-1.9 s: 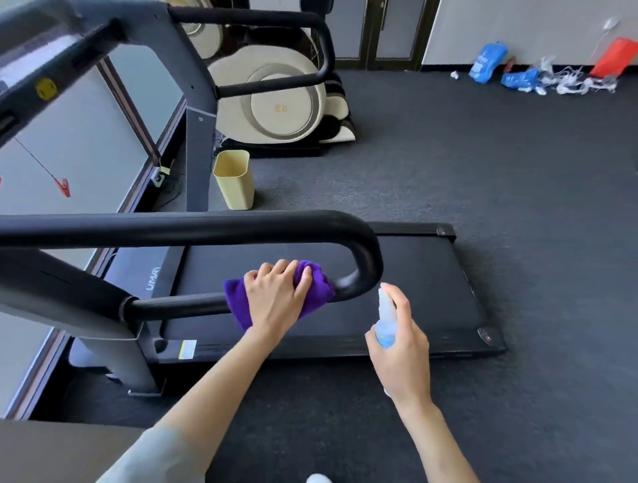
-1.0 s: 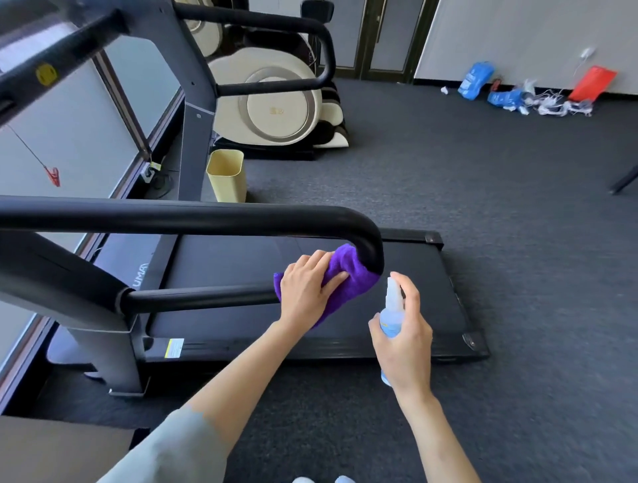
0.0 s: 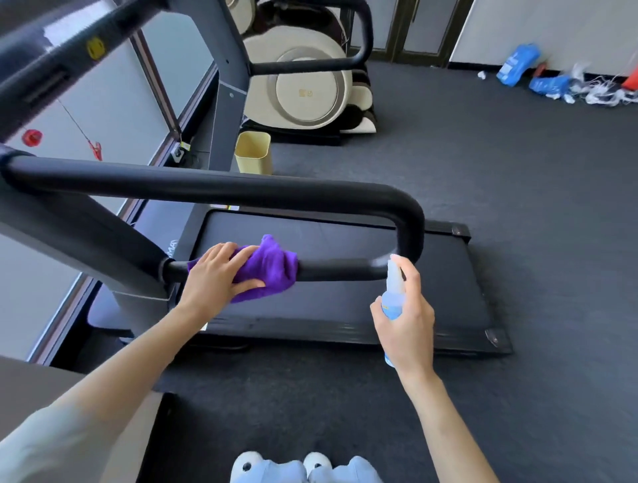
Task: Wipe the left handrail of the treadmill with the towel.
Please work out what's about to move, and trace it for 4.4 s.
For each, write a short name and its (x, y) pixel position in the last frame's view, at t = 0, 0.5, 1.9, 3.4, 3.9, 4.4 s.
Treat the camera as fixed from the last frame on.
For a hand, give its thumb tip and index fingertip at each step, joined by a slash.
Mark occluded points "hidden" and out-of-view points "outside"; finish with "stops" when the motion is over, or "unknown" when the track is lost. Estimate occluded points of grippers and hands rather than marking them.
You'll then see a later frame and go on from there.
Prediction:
purple towel: (254, 270) (284, 266) (207, 309) (242, 283) (259, 275) (310, 278)
small spray bottle with blue label: (393, 302) (334, 301) (331, 324) (332, 308) (356, 303) (393, 312)
left hand: (267, 277)/(250, 252) (300, 271)/(284, 251) (178, 295)/(184, 296) (223, 253)/(216, 283) (247, 249)/(241, 288) (298, 251)/(285, 289)
right hand: (379, 304)/(393, 260) (325, 302)/(330, 253) (318, 325)/(320, 279) (321, 310)/(323, 264) (341, 304)/(347, 261) (377, 312)/(387, 269)

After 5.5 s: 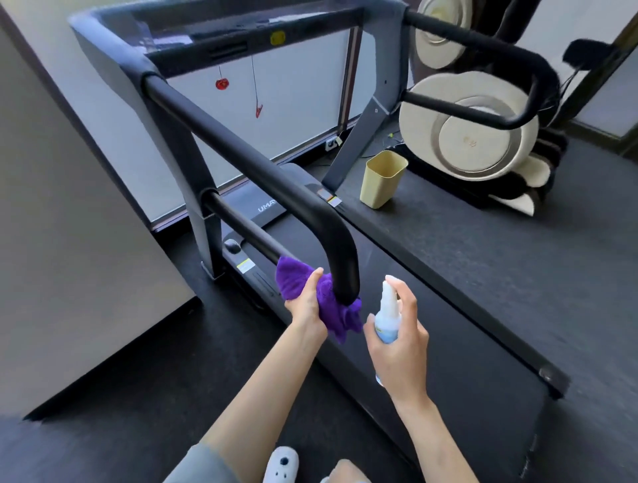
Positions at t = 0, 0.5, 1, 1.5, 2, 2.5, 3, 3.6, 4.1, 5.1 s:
purple towel: (319, 297) (345, 302) (348, 279) (336, 244) (278, 201) (264, 181) (270, 188) (269, 177) (194, 129) (228, 133)
small spray bottle with blue label: (388, 324) (434, 279) (440, 272) (416, 240) (373, 194) (347, 169) (338, 140) (296, 76) (237, 45) (199, 40)
left hand: (327, 267)/(311, 283) (311, 289)/(322, 293) (364, 250)/(303, 269) (351, 204)/(285, 205) (296, 160)/(261, 174) (271, 149)/(255, 156) (269, 151)/(259, 167) (260, 140)/(246, 162) (192, 93)/(171, 116) (223, 94)/(188, 146)
right hand: (370, 317)/(387, 280) (410, 282)/(423, 243) (416, 276)/(428, 236) (391, 246)/(405, 202) (351, 200)/(356, 152) (327, 177)/(331, 124) (321, 153)/(314, 97) (288, 96)/(260, 36) (234, 67)/(197, 18) (203, 58)/(160, 18)

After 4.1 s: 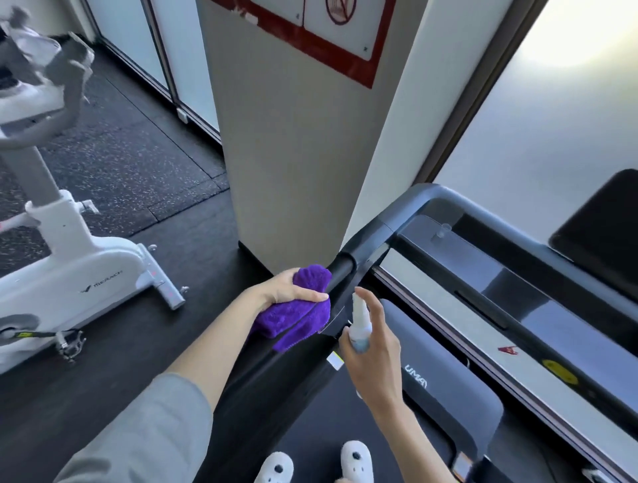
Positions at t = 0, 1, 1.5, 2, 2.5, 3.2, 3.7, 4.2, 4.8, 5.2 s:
purple towel: (297, 307) (261, 341) (325, 281) (170, 426) (220, 370) (121, 470) (138, 446) outside (250, 344) (317, 285)
small spray bottle with blue label: (360, 334) (375, 292) (400, 285) (339, 302) (305, 325) (293, 325) (258, 353) (245, 390) (345, 328) (408, 279)
left hand: (327, 298)/(319, 283) (307, 329)/(257, 309) (360, 277)/(318, 259) (216, 392)/(166, 391) (280, 351)/(234, 325) (180, 430)/(123, 425) (193, 424)/(140, 411) (129, 462)/(105, 448) (296, 316)/(260, 303) (358, 274)/(318, 259)
right hand: (345, 333)/(351, 292) (363, 299)/(359, 259) (386, 290)/(386, 253) (326, 306)/(320, 269) (291, 332)/(278, 294) (280, 334)/(265, 298) (246, 360)/(223, 326) (237, 393)/(209, 362) (332, 333)/(328, 293) (394, 285)/(394, 247)

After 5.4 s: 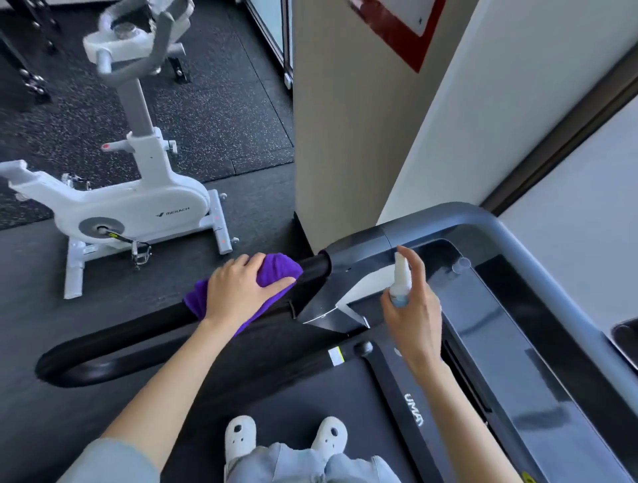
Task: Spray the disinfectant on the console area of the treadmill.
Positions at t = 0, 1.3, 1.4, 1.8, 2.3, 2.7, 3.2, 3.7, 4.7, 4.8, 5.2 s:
purple towel: (249, 288) (345, 244) (357, 241) (374, 237) (394, 229) (396, 228) (431, 218) (386, 234) (337, 248) stops
small spray bottle with blue label: (401, 291) (485, 276) (484, 277) (471, 265) (492, 279) (493, 286) (504, 291) (491, 278) (467, 259) (468, 259) (488, 294)
left hand: (293, 280)/(259, 264) (385, 241)/(365, 218) (402, 241)/(381, 215) (413, 249)/(396, 209) (442, 237)/(420, 205) (436, 229)/(422, 203) (478, 215)/(460, 194) (422, 243)/(416, 205) (373, 248)/(356, 224) stops
right hand: (388, 294)/(399, 251) (470, 275)/(497, 235) (469, 280)/(498, 237) (456, 266)/(483, 225) (475, 279)/(508, 240) (478, 287)/(511, 247) (488, 291)/(526, 253) (475, 280)/(506, 238) (461, 267)/(477, 229) (463, 266)/(476, 230) (478, 297)/(492, 258)

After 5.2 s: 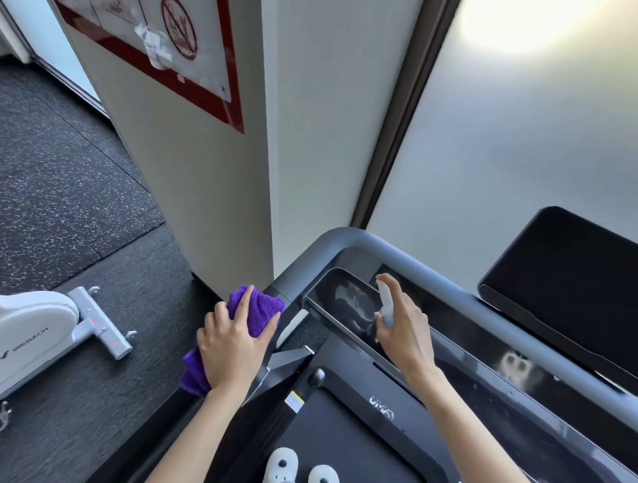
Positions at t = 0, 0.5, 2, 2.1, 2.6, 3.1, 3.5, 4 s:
purple towel: (235, 332) (235, 332) (322, 276) (331, 290) (346, 282) (377, 282) (363, 271) (364, 299)
small spray bottle with blue label: (387, 310) (418, 295) (448, 322) (449, 322) (450, 319) (470, 321) (481, 333) (481, 338)
small clear plastic cap: hidden hidden hidden hidden (433, 315) (452, 315) (461, 325) (462, 330)
left hand: (273, 314)/(247, 295) (275, 314)/(247, 295) (375, 289)/(365, 266) (384, 305)/(374, 284) (387, 267)/(373, 243) (438, 289)/(423, 273) (402, 291)/(385, 244) (405, 315)/(398, 289)
right hand: (381, 315)/(377, 277) (404, 293)/(415, 259) (425, 317)/(450, 281) (426, 318)/(451, 282) (427, 315)/(451, 279) (443, 317)/(472, 281) (453, 326)/(485, 291) (454, 331)/(487, 297)

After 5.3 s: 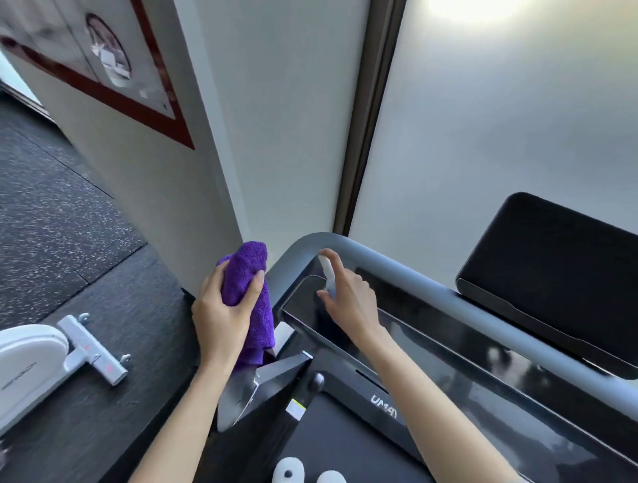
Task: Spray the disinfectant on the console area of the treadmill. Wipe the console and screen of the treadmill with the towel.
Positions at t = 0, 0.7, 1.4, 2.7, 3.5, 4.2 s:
purple towel: (246, 299) (251, 310) (301, 344) (366, 333) (373, 332) (360, 344)
small spray bottle with blue label: (330, 281) (361, 301) (438, 386) (490, 369) (578, 457) (531, 474)
left hand: (261, 275)/(248, 267) (265, 286)/(256, 275) (317, 324)/(303, 307) (407, 322)/(397, 300) (412, 330)/(406, 305) (390, 339)/(380, 311)
right hand: (323, 289)/(325, 251) (346, 302)/(355, 264) (431, 391)/(436, 342) (472, 359)/(503, 323) (551, 441)/(591, 402) (514, 460)/(556, 429)

